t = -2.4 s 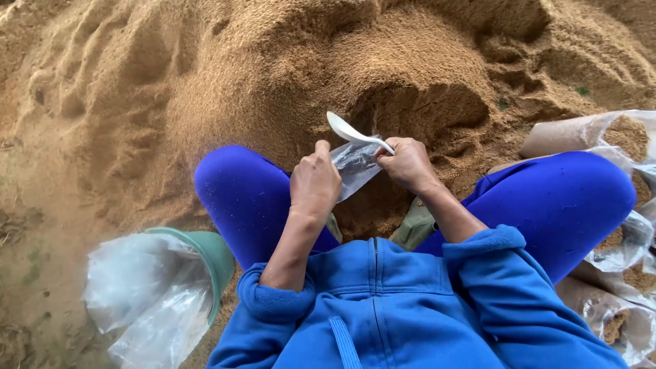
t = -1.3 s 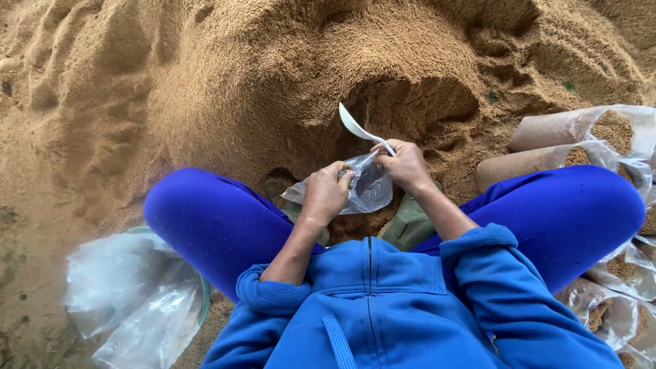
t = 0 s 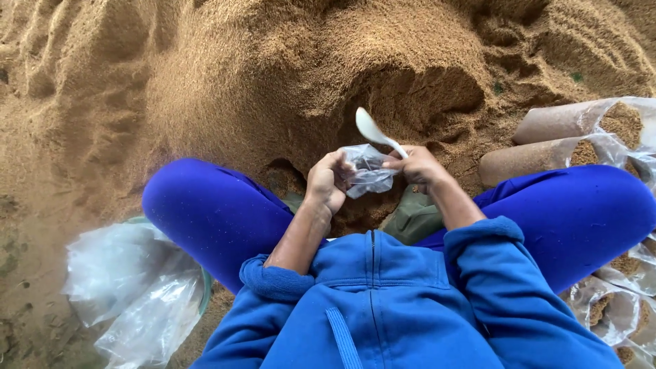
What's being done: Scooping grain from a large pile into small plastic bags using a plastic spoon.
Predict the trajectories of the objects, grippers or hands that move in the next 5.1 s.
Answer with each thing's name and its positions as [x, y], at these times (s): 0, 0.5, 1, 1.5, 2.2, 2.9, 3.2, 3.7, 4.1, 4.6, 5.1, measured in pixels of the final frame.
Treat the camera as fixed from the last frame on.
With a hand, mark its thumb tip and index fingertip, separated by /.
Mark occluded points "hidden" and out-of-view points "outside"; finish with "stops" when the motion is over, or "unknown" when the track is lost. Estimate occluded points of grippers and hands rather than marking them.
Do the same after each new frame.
white plastic spoon: [377, 134] [391, 113] [355, 147] [385, 140] [371, 145] [396, 184] [391, 147] [393, 125] [383, 162] [391, 129] [395, 114]
small clear plastic bag: [368, 171] [374, 166] [366, 171] [370, 178] [371, 175] [333, 144] [330, 143] [337, 142] [347, 148] [364, 162] [362, 160]
left hand: [344, 150]/[344, 157] [352, 157]/[353, 167] [341, 157]/[344, 164] [350, 179]/[347, 168] [349, 160]/[341, 165] [302, 136]/[300, 133] [300, 136]/[298, 134] [307, 134]/[306, 131] [319, 137]/[316, 136] [345, 151]/[337, 154] [343, 140]/[338, 145]
right hand: [383, 166]/[387, 160] [391, 135]/[402, 149] [380, 184]/[385, 161] [394, 161]/[398, 151] [383, 141]/[395, 156] [403, 176]/[412, 179] [393, 138]/[404, 145] [404, 117]/[409, 132] [389, 152]/[400, 155] [392, 134]/[395, 135] [406, 119]/[408, 121]

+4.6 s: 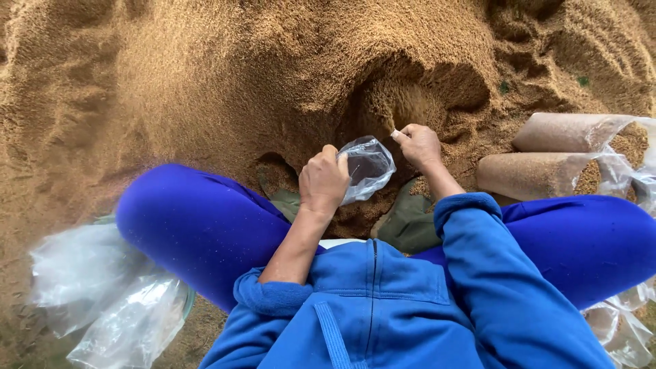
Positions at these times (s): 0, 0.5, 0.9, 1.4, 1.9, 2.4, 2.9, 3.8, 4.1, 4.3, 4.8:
white plastic spoon: [394, 130] [403, 119] [397, 141] [370, 166] [394, 140] [422, 131] [399, 125] [383, 154] [381, 158] [383, 142] [404, 128]
small clear plastic bag: [365, 169] [362, 167] [362, 173] [357, 167] [357, 168] [354, 160] [358, 161] [363, 180] [364, 177] [368, 170] [363, 168]
left hand: [345, 157]/[336, 157] [345, 145]/[337, 148] [343, 142]/[339, 146] [335, 137]/[331, 145] [333, 143]/[330, 148] [338, 153]/[331, 143] [343, 151]/[336, 156] [346, 160]/[340, 147] [343, 153]/[337, 139] [349, 152]/[346, 136] [347, 161]/[335, 141]
right hand: [394, 136]/[397, 136] [414, 127]/[415, 128] [413, 149]/[410, 149] [399, 166]/[396, 171] [424, 144]/[417, 147] [439, 139]/[436, 143] [407, 131]/[403, 129] [404, 158]/[398, 158] [404, 163]/[400, 170] [407, 151]/[408, 155] [434, 134]/[425, 139]

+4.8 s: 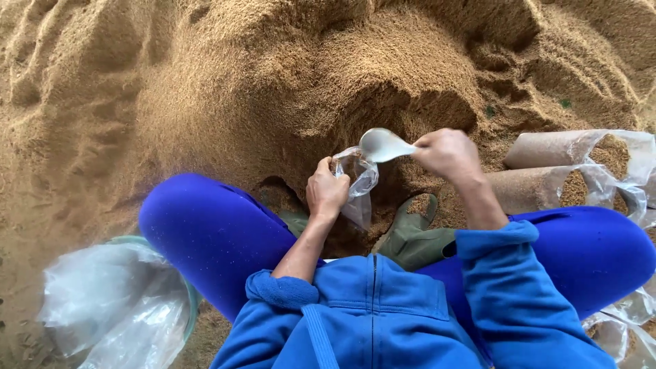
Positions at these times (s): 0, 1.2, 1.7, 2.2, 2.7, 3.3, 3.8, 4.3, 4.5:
white plastic spoon: [392, 147] [393, 153] [402, 148] [377, 172] [375, 171] [396, 157] [429, 154] [397, 144] [399, 144]
left hand: [341, 178]/[330, 162] [343, 175]/[342, 183] [347, 173]/[344, 180] [349, 173]/[346, 176] [354, 171]/[351, 174] [346, 175]/[345, 179] [344, 175]/[342, 179] [347, 171]/[345, 175] [351, 168]/[347, 173]
right hand: [418, 150]/[412, 156] [400, 164]/[397, 155] [425, 162]/[418, 151] [392, 176]/[387, 181] [398, 175]/[398, 180] [419, 165]/[415, 163] [445, 160]/[453, 161] [400, 146]/[398, 143] [405, 151]/[404, 143]

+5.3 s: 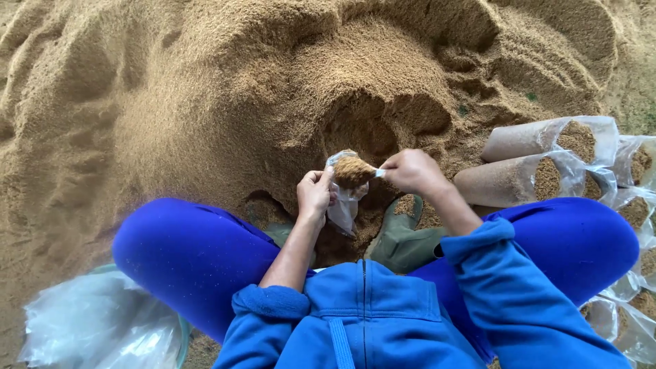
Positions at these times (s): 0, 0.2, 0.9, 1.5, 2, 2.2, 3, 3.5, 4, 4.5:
white plastic spoon: [369, 172] [356, 171] [355, 162] [383, 176] [324, 211] [317, 214] [335, 214] [321, 197] [327, 222] hidden
small clear plastic bag: [345, 193] [344, 189] [343, 190] [337, 190] [290, 171] [278, 163] [295, 153] [292, 156] [303, 152] [297, 153]
left hand: [331, 167]/[330, 177] [332, 170]/[330, 178] [326, 172]/[327, 179] [319, 183]/[319, 186] [269, 163]/[268, 167] [256, 159]/[255, 163] [272, 147]/[271, 151] [271, 150]/[270, 153] [281, 144]/[281, 149] [276, 147]/[276, 152]
right hand: [381, 177]/[378, 174] [373, 174]/[369, 181] [383, 168]/[382, 175] [403, 168]/[402, 175] [339, 203]/[344, 209] [328, 207]/[334, 213] [349, 203]/[358, 215] [333, 188]/[343, 192] [337, 212]/[346, 221] [324, 183]/[329, 190]

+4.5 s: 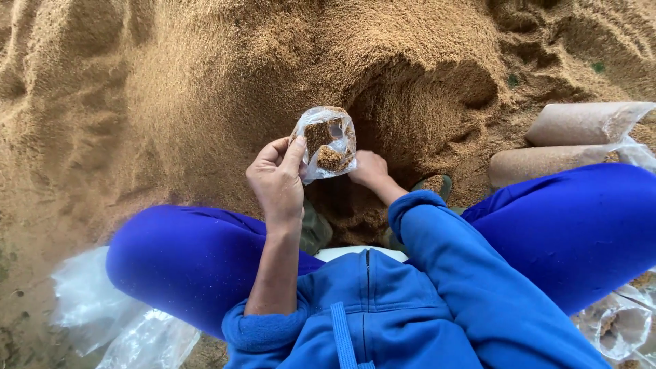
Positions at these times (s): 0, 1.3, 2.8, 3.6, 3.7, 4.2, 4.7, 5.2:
white plastic spoon: hidden [395, 145] [371, 153] [452, 134] [446, 143] [405, 132] [428, 122] [401, 160]
small clear plastic bag: [326, 144] [356, 163] [355, 160] [373, 166] [374, 165] [365, 161] stops
left hand: [303, 136]/[302, 141] [337, 147]/[338, 150] [323, 139]/[321, 126] [356, 150]/[359, 135] [359, 149]/[360, 136] [345, 141]/[343, 136] [342, 137]/[344, 135] [350, 136]/[349, 133]
right hand: [349, 164]/[354, 170] [402, 147]/[406, 147] [402, 160]/[399, 163] [473, 140]/[473, 144] [465, 143]/[474, 149] [412, 133]/[403, 131] [445, 136]/[441, 127] [423, 168]/[417, 164]

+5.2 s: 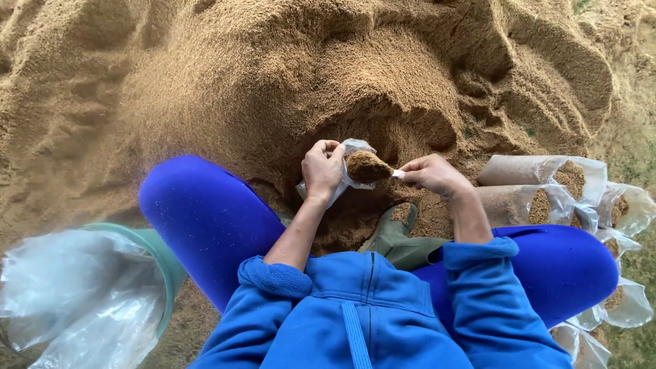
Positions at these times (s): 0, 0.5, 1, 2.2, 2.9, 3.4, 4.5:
white plastic spoon: [382, 171] [352, 161] [356, 167] [357, 167] [398, 146] [392, 176] [408, 143]
small clear plastic bag: [347, 172] [342, 176] [346, 178] [348, 191] [349, 184] [351, 179] [352, 177]
left hand: [341, 147]/[339, 145] [326, 156]/[322, 147] [327, 162]/[330, 150] [331, 186]/[327, 193] [329, 169]/[327, 179] [331, 170]/[328, 178] [334, 160]/[335, 167]
right hand: [400, 179]/[396, 176] [372, 172]/[376, 175] [365, 176]/[370, 177] [381, 170]/[375, 175] [422, 161]/[418, 162] [402, 178]/[411, 185] [422, 158]/[421, 151]

